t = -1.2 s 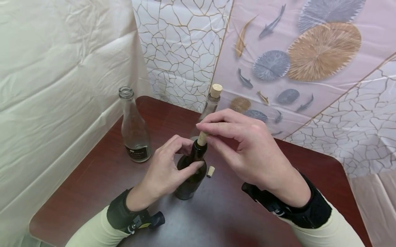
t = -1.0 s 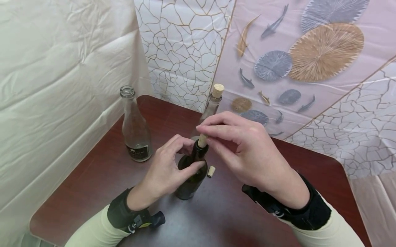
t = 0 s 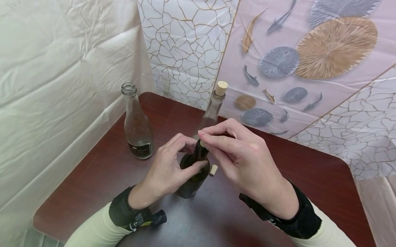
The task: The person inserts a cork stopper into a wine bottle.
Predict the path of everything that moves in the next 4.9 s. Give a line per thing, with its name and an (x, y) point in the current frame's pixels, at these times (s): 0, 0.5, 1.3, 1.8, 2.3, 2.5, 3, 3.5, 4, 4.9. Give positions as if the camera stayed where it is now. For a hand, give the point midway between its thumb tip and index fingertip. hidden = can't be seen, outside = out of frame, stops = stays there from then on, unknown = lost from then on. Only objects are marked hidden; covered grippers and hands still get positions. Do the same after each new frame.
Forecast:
dark green wine bottle: (194, 173) (194, 173) (194, 173) (194, 173) (195, 172) (196, 173) (186, 163) (178, 151) (176, 142) (176, 137)
tan cork stopper: (203, 143) (203, 143) (205, 143) (205, 143) (206, 142) (209, 140) (192, 128) (182, 113) (178, 103) (179, 101)
left hand: (207, 155) (207, 155) (207, 156) (207, 155) (208, 155) (208, 155) (195, 146) (186, 133) (184, 124) (179, 133)
right hand: (206, 140) (207, 141) (209, 139) (209, 142) (210, 142) (219, 137) (248, 143) (250, 157) (259, 162) (261, 164)

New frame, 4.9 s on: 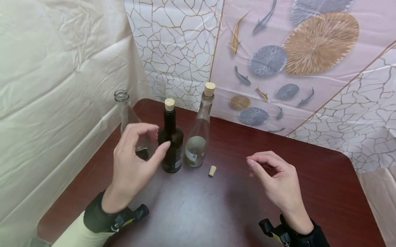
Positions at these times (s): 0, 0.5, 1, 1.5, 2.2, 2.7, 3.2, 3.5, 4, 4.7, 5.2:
left hand: (167, 136) (191, 173) (187, 174) (187, 176) (188, 176) (187, 176) (193, 174) (204, 171) (212, 170) (209, 171) (209, 176)
right hand: (252, 161) (251, 168) (241, 170) (219, 163) (215, 165) (216, 165) (216, 162) (216, 163) (215, 165) (217, 164) (216, 168)

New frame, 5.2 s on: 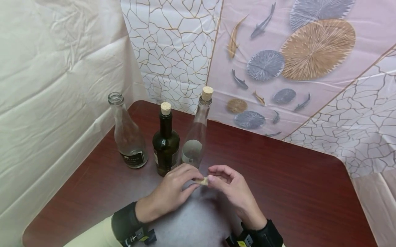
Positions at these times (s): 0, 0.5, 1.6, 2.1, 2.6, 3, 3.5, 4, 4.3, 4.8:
clear bottle with black label: (128, 135) (128, 135) (128, 135) (128, 135) (129, 136) (130, 137) (131, 147) (139, 159) (142, 164) (149, 171)
left hand: (205, 181) (205, 180) (151, 148) (119, 113) (128, 115) (128, 117) (130, 128) (138, 141) (141, 147) (152, 154)

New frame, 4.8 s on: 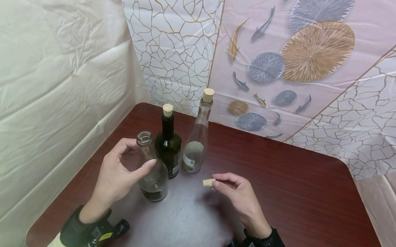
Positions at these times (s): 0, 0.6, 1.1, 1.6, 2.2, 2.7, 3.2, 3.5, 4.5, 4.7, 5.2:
tan cork stopper: (209, 183) (211, 184) (212, 183) (214, 183) (217, 182) (219, 177) (216, 172) (214, 169) (211, 156) (212, 153) (201, 149)
clear bottle with black label: (151, 172) (165, 177) (176, 181) (187, 185) (192, 187) (191, 187) stops
left hand: (154, 154) (169, 161) (182, 165) (195, 170) (202, 173) stops
right hand: (217, 179) (219, 180) (221, 179) (222, 178) (225, 177) (226, 172) (222, 168) (219, 166) (217, 151) (217, 149) (206, 144)

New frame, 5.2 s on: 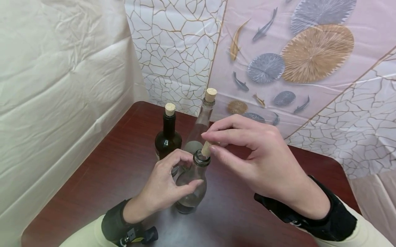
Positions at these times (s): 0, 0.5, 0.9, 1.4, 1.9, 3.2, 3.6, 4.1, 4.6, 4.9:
tan cork stopper: (207, 149) (201, 154) (200, 156) (198, 156) (200, 152) (199, 154) (199, 153) (205, 152) (210, 148) (217, 143)
clear bottle with black label: (192, 187) (191, 187) (190, 187) (190, 187) (190, 186) (188, 186) (188, 186) (190, 185) (195, 182) (201, 177)
left hand: (202, 173) (202, 172) (201, 172) (201, 172) (201, 172) (200, 172) (200, 172) (201, 172) (206, 168) (212, 164)
right hand: (212, 144) (206, 151) (204, 154) (203, 155) (204, 145) (208, 152) (208, 153) (221, 143) (254, 151) (259, 155)

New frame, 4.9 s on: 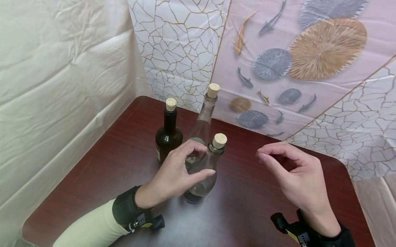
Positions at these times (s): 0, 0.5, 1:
tan cork stopper: (219, 141) (232, 131) (241, 126)
clear bottle with black label: (202, 175) (213, 169) (219, 164)
left hand: (214, 162) (225, 154) (232, 150)

